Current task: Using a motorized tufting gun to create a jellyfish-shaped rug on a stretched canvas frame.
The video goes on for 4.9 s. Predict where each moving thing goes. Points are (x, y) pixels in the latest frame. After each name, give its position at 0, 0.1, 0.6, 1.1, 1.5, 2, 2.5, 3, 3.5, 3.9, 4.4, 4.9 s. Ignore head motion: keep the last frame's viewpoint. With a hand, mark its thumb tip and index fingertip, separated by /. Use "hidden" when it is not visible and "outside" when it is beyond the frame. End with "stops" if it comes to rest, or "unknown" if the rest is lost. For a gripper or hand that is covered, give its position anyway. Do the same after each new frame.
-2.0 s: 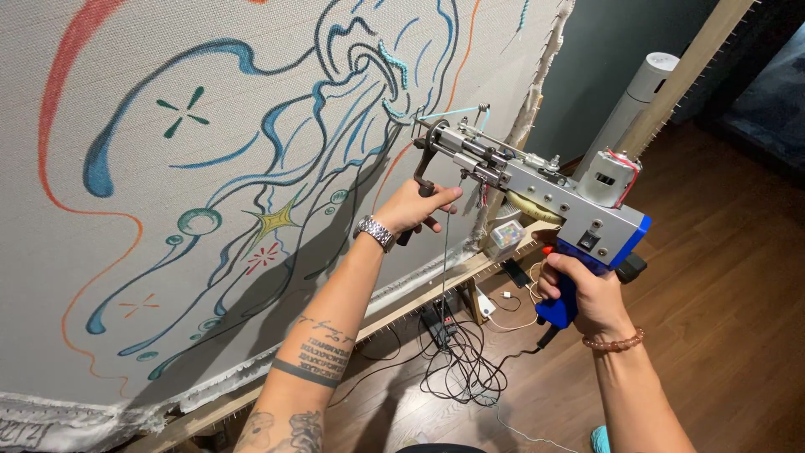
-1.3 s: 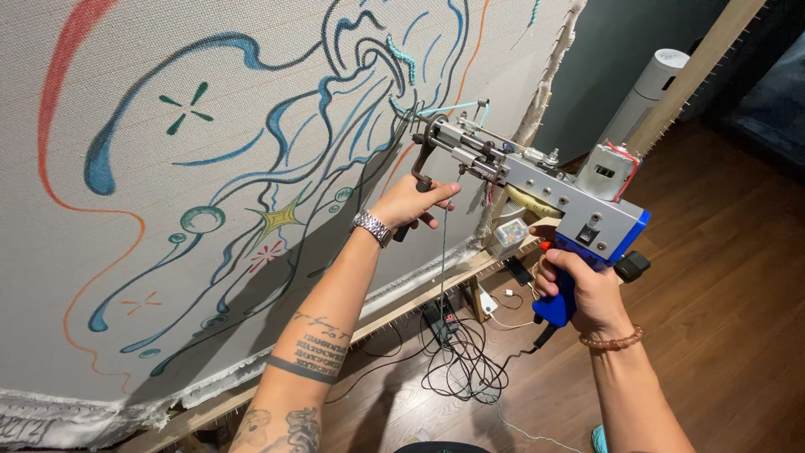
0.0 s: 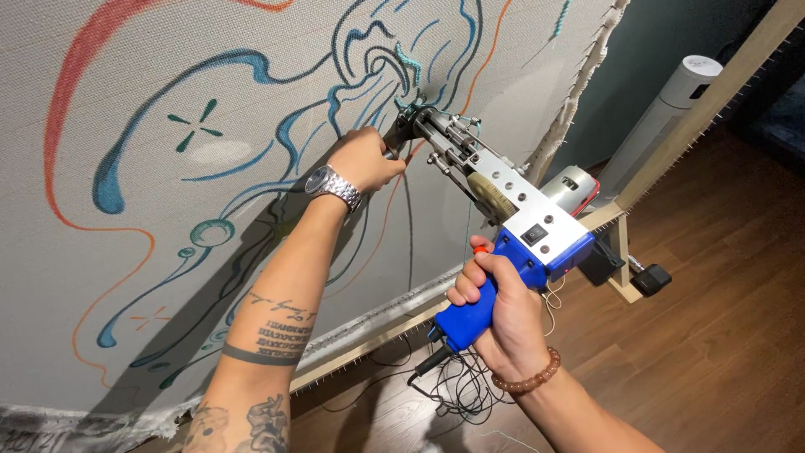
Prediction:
silver and blue tufting gun: (516, 211) (516, 210) (509, 217) (514, 215) (521, 217) (529, 215) (533, 212) (531, 208) (528, 197) (522, 196) (586, 215) (654, 224)
left hand: (397, 166)/(377, 171) (399, 167)/(379, 169) (400, 172)/(382, 173) (402, 171)/(384, 173) (407, 171)/(385, 176) (410, 171)/(386, 181) (410, 163)/(397, 184) (410, 164)/(396, 186) (416, 161)/(400, 188) (414, 162)/(399, 189) (484, 209)/(497, 184) (527, 215)/(538, 209)
right hand: (481, 259)/(475, 239) (480, 257)/(476, 241) (485, 274)/(477, 253) (495, 273)/(485, 258) (504, 272)/(500, 273) (521, 273)/(518, 273) (531, 272)/(531, 295) (531, 271)/(548, 255) (544, 265)/(559, 239) (557, 262)/(564, 239) (605, 283)/(609, 268) (662, 306)/(666, 281)

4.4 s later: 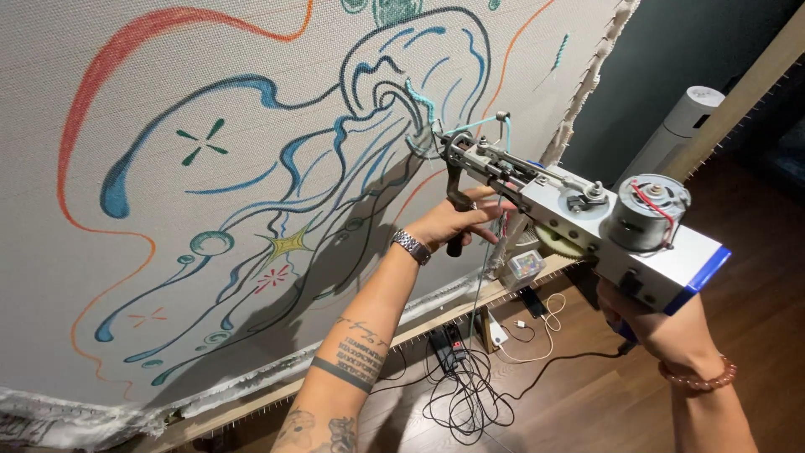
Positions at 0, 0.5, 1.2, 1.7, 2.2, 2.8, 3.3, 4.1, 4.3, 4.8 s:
silver and blue tufting gun: (585, 224) (651, 233) (684, 248) (676, 249) (641, 256) (610, 255) (624, 257) (597, 243) (592, 241) (587, 236)
left hand: (485, 216)/(499, 192) (527, 221)/(538, 216) (454, 169)/(459, 168) (456, 170)/(460, 173) (515, 257)/(521, 229) (500, 258)/(503, 247) (511, 260)/(514, 259) (499, 237)/(489, 234) (495, 234)/(485, 232) (490, 230)/(482, 232)
right hand: (602, 290)/(606, 276) (659, 314)/(663, 290) (690, 328)/(695, 308) (684, 329)/(681, 301) (665, 331)/(658, 316) (640, 328)/(623, 301) (655, 330)/(636, 303) (610, 316)/(604, 309) (603, 315)/(596, 295) (604, 310)/(602, 285)

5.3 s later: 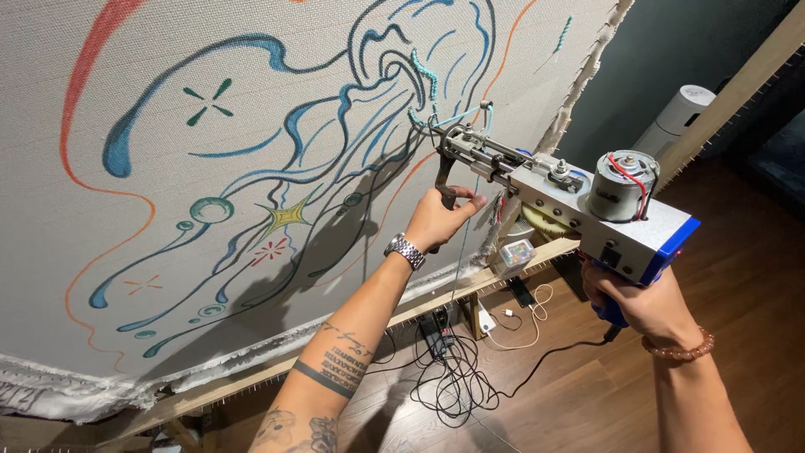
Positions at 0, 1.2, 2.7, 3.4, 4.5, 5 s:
silver and blue tufting gun: (572, 208) (563, 212) (544, 203) (506, 199) (501, 213) (504, 212)
left hand: (482, 201)/(474, 205) (482, 201)/(471, 205) (475, 195)/(468, 201) (446, 166)/(428, 184) (417, 162)/(396, 177) (413, 162)/(392, 179)
right hand: (592, 280)/(595, 261) (594, 286)/(596, 253) (582, 279)/(582, 233) (557, 248)/(543, 193) (550, 255)/(541, 204) (552, 253)/(543, 206)

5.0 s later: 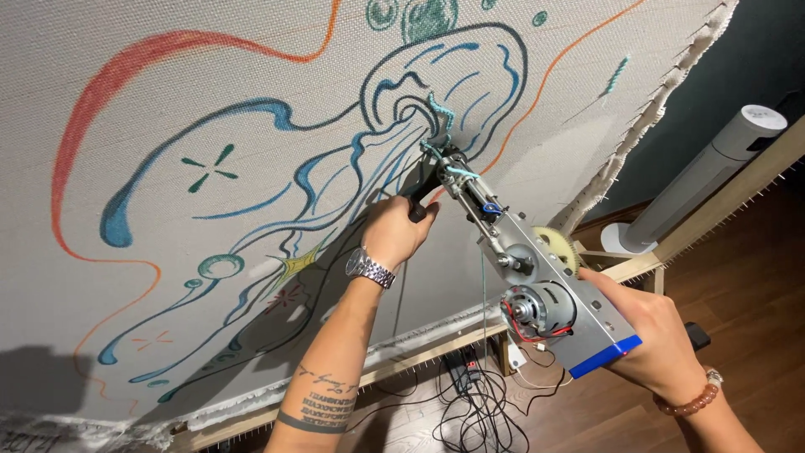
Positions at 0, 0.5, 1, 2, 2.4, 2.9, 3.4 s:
silver and blue tufting gun: (535, 277) (546, 273) (547, 272) (641, 289) (649, 292) (646, 297) (681, 329)
left hand: (436, 210)/(413, 226) (432, 210)/(409, 224) (428, 208)/(406, 224) (520, 269)/(538, 259) (534, 273)/(546, 272) (539, 274)/(549, 276) (552, 293)/(558, 298)
right hand: (590, 332)/(581, 278) (579, 342)/(576, 286) (576, 338)/(572, 284) (658, 371)/(676, 329) (658, 377)/(678, 335) (656, 387)/(665, 350) (690, 429)/(685, 417)

